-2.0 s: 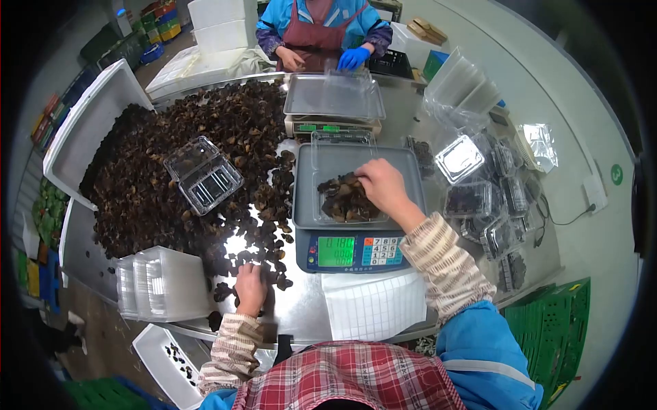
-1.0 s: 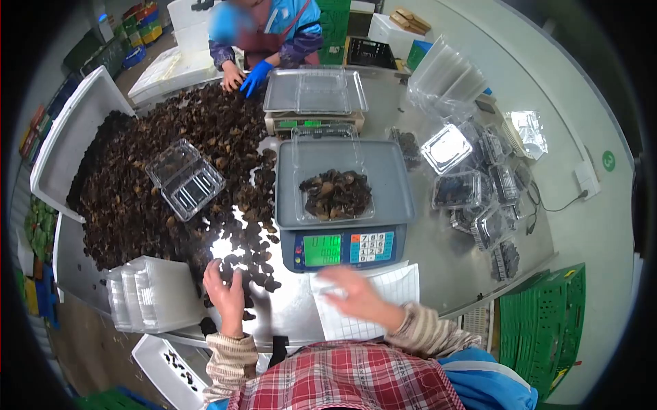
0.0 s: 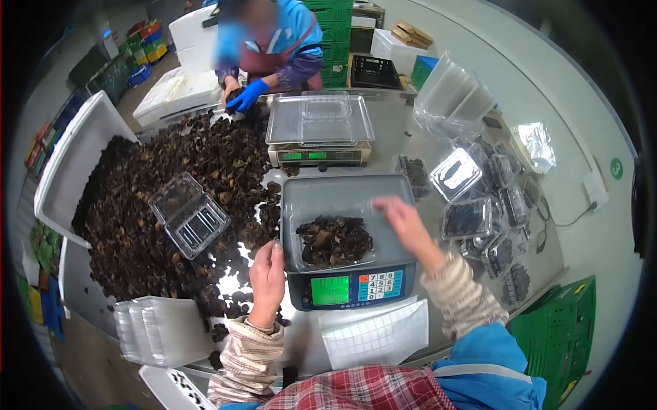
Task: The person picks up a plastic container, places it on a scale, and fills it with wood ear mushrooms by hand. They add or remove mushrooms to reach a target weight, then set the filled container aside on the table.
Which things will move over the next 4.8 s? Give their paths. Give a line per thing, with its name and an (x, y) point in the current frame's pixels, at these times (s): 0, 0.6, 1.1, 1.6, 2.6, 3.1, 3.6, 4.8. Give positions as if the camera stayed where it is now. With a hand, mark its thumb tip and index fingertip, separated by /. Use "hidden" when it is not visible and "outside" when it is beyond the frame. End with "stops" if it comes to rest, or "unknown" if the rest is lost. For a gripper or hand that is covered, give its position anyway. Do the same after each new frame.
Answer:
clear plastic clamshell container: (334, 230) (385, 237) (440, 230) hidden hidden hidden hidden hidden
clear plastic clamshell container: (190, 214) (190, 214) (190, 214) (115, 245) (163, 240) (332, 215) stops
handful of wood ear mushrooms: hidden hidden hidden hidden (261, 243) (330, 245) (335, 235) (335, 235)
left hand: (277, 248)/(276, 244) (337, 251)/(334, 235) (210, 260)/(198, 240) (142, 282)/(140, 280) (180, 291)/(176, 290) (312, 286)/(306, 274) (249, 280)/(241, 281) (276, 308)/(270, 309)
right hand: (384, 208)/(375, 206) (409, 252)/(405, 236) (316, 324)/(310, 294) (212, 277)/(201, 243) (242, 235)/(246, 225) (336, 255)/(320, 236) (369, 218)/(373, 193) (352, 316)/(356, 319)

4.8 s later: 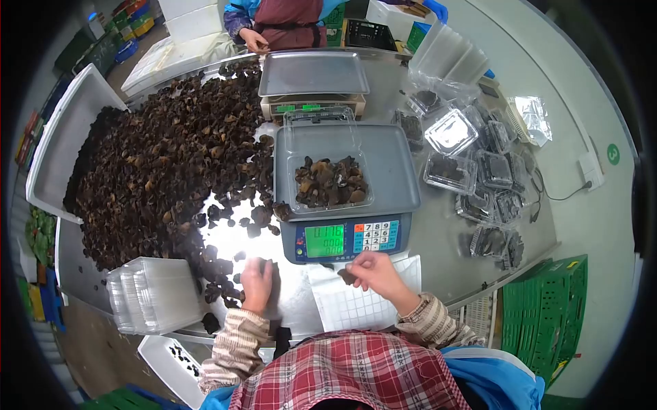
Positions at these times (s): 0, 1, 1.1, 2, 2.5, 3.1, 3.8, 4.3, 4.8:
clear plastic clamshell container: (326, 165) (326, 165) (326, 165) (326, 165) (326, 165) (326, 165) (327, 167) (327, 188) (440, 145)
handful of wood ear mushrooms: (331, 182) (331, 182) (331, 182) (331, 182) (331, 182) (331, 182) (331, 182) (333, 183) (442, 152)
white gridded paper sheet: (364, 294) (364, 294) (364, 294) (344, 284) (353, 286) stops
left hand: (269, 263)/(264, 264) (268, 208)/(267, 208) (259, 231)/(262, 236) (292, 284)/(298, 277) (313, 284)/(304, 271) (313, 276)/(312, 273) (240, 245)/(233, 235) (290, 210)/(293, 203) (362, 198)/(357, 182)
right hand: (348, 266)/(352, 271) (347, 275)/(351, 273) (342, 267)/(346, 268) (316, 268)/(319, 261) (328, 276)/(333, 272) (324, 276)/(326, 269) (361, 121)/(363, 126) (371, 198)/(363, 175) (448, 198)/(449, 182)

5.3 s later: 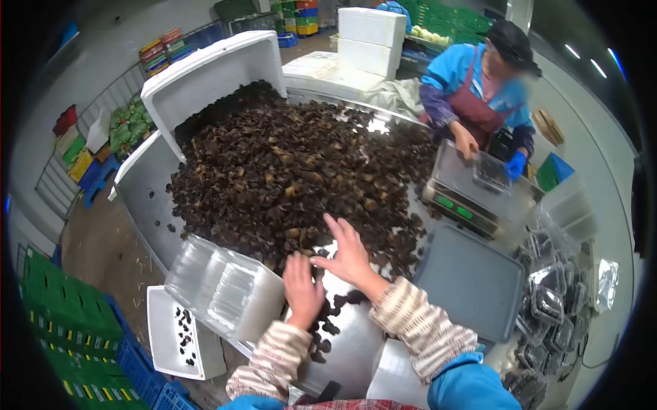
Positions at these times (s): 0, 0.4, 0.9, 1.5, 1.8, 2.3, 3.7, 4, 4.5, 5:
clear plastic clamshell container: hidden hidden (216, 278) (213, 231) (457, 258) (470, 281) (470, 281) (488, 278) (512, 286) (470, 282)
handful of wood ear mushrooms: hidden (307, 206) (324, 234) (455, 285) (513, 287) (472, 303) (466, 298) (487, 287) (509, 291) (465, 297)
left hand: (321, 280)/(304, 260) (330, 289)/(313, 272) (256, 307)/(238, 298) (246, 278)/(247, 286) (455, 308)/(452, 307) (450, 327)/(456, 320) (393, 315)/(390, 312) (422, 306)/(420, 300) (462, 299)/(469, 295) (350, 345)/(348, 332)
right hand: (315, 262)/(329, 217) (298, 231)/(290, 206) (326, 241)/(328, 226) (450, 280)/(449, 264) (506, 287)/(515, 267) (470, 318)/(478, 284) (492, 304)/(495, 301) (513, 299)/(511, 299) (528, 308)/(527, 307) (497, 311)/(500, 306)

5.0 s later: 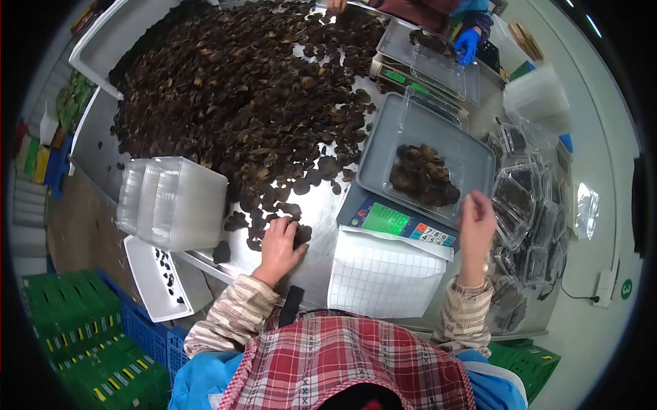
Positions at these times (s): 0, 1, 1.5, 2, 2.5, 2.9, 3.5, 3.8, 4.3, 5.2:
left hand: (301, 239)/(296, 224) (353, 167)/(350, 158) (370, 186)/(367, 174) (401, 174)/(407, 164) (401, 189)/(400, 175) (394, 174)/(398, 160) (394, 177)/(397, 166) (392, 174)/(397, 162) (405, 173)/(407, 157) (315, 236)/(315, 227)
right hand: (466, 196)/(469, 192) (464, 256)/(464, 252) (476, 211)/(474, 207) (489, 127)/(472, 129) (486, 138)/(475, 136) (482, 142)/(476, 137) (482, 147)/(477, 142) (484, 159)/(482, 153) (440, 195)/(456, 171) (342, 250)/(336, 238)

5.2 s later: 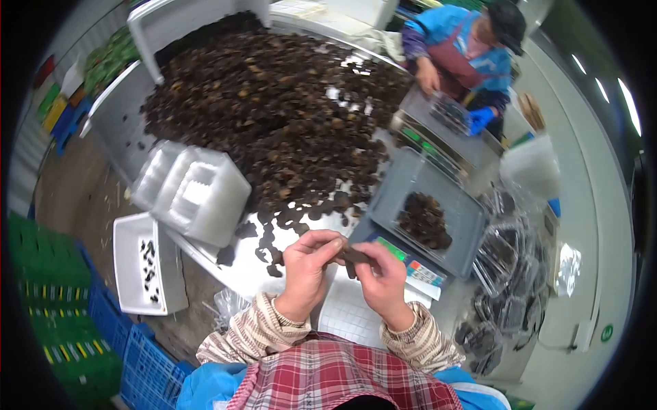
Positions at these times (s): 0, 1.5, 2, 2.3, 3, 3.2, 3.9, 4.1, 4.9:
clear plastic clamshell container: (430, 207) (430, 207) (430, 207) (430, 207) (434, 216) (426, 219) (500, 245) hidden hidden
handful of wood ear mushrooms: (424, 220) (424, 220) (424, 220) (424, 220) (432, 222) (430, 218) (496, 251) hidden hidden
left hand: (338, 244)/(339, 238) (306, 271)/(303, 262) (267, 267)/(268, 254) (277, 273)/(279, 256) (395, 207)/(386, 213) (392, 203)/(386, 222) (475, 245)/(476, 230) (370, 241)/(370, 224) (193, 197)/(192, 204)
right hand: (358, 260)/(356, 249) (425, 257)/(413, 252) (456, 258)/(464, 249) (452, 275)/(458, 268) (484, 224)/(478, 217) (450, 258)/(454, 248) (498, 280)/(501, 272) (416, 260)/(422, 242) (298, 172)/(297, 155)

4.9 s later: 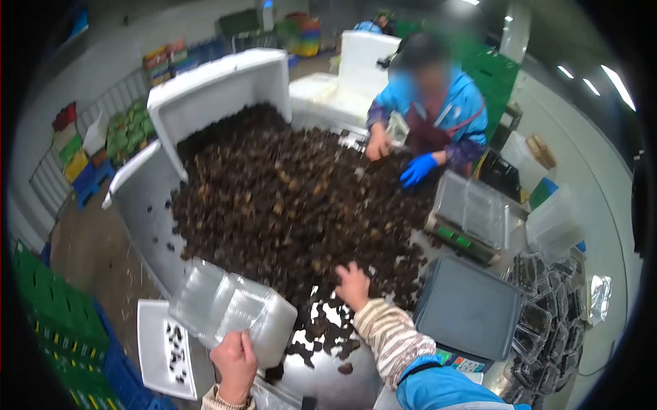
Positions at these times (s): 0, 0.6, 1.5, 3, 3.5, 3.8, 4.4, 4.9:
clear plastic clamshell container: (228, 305) (274, 257) (483, 304) (472, 309) (465, 318) (551, 311) hidden hidden
handful of wood ear mushrooms: (344, 270) (410, 286) (471, 318) (476, 323) (468, 316) (552, 316) hidden hidden
left hand: (246, 334)/(246, 340) (260, 295)/(259, 302) (453, 346)/(459, 338) (448, 320)/(439, 313) (443, 328)/(442, 318) (485, 350)/(485, 334) (343, 323)/(315, 309) (379, 284)/(372, 270)
right hand: (340, 287)/(338, 271) (399, 284)/(399, 275) (469, 337)/(476, 312) (525, 299)/(511, 297) (488, 343)/(490, 328) (529, 352)/(529, 340) (368, 289)/(381, 279) (377, 286)/(369, 281)

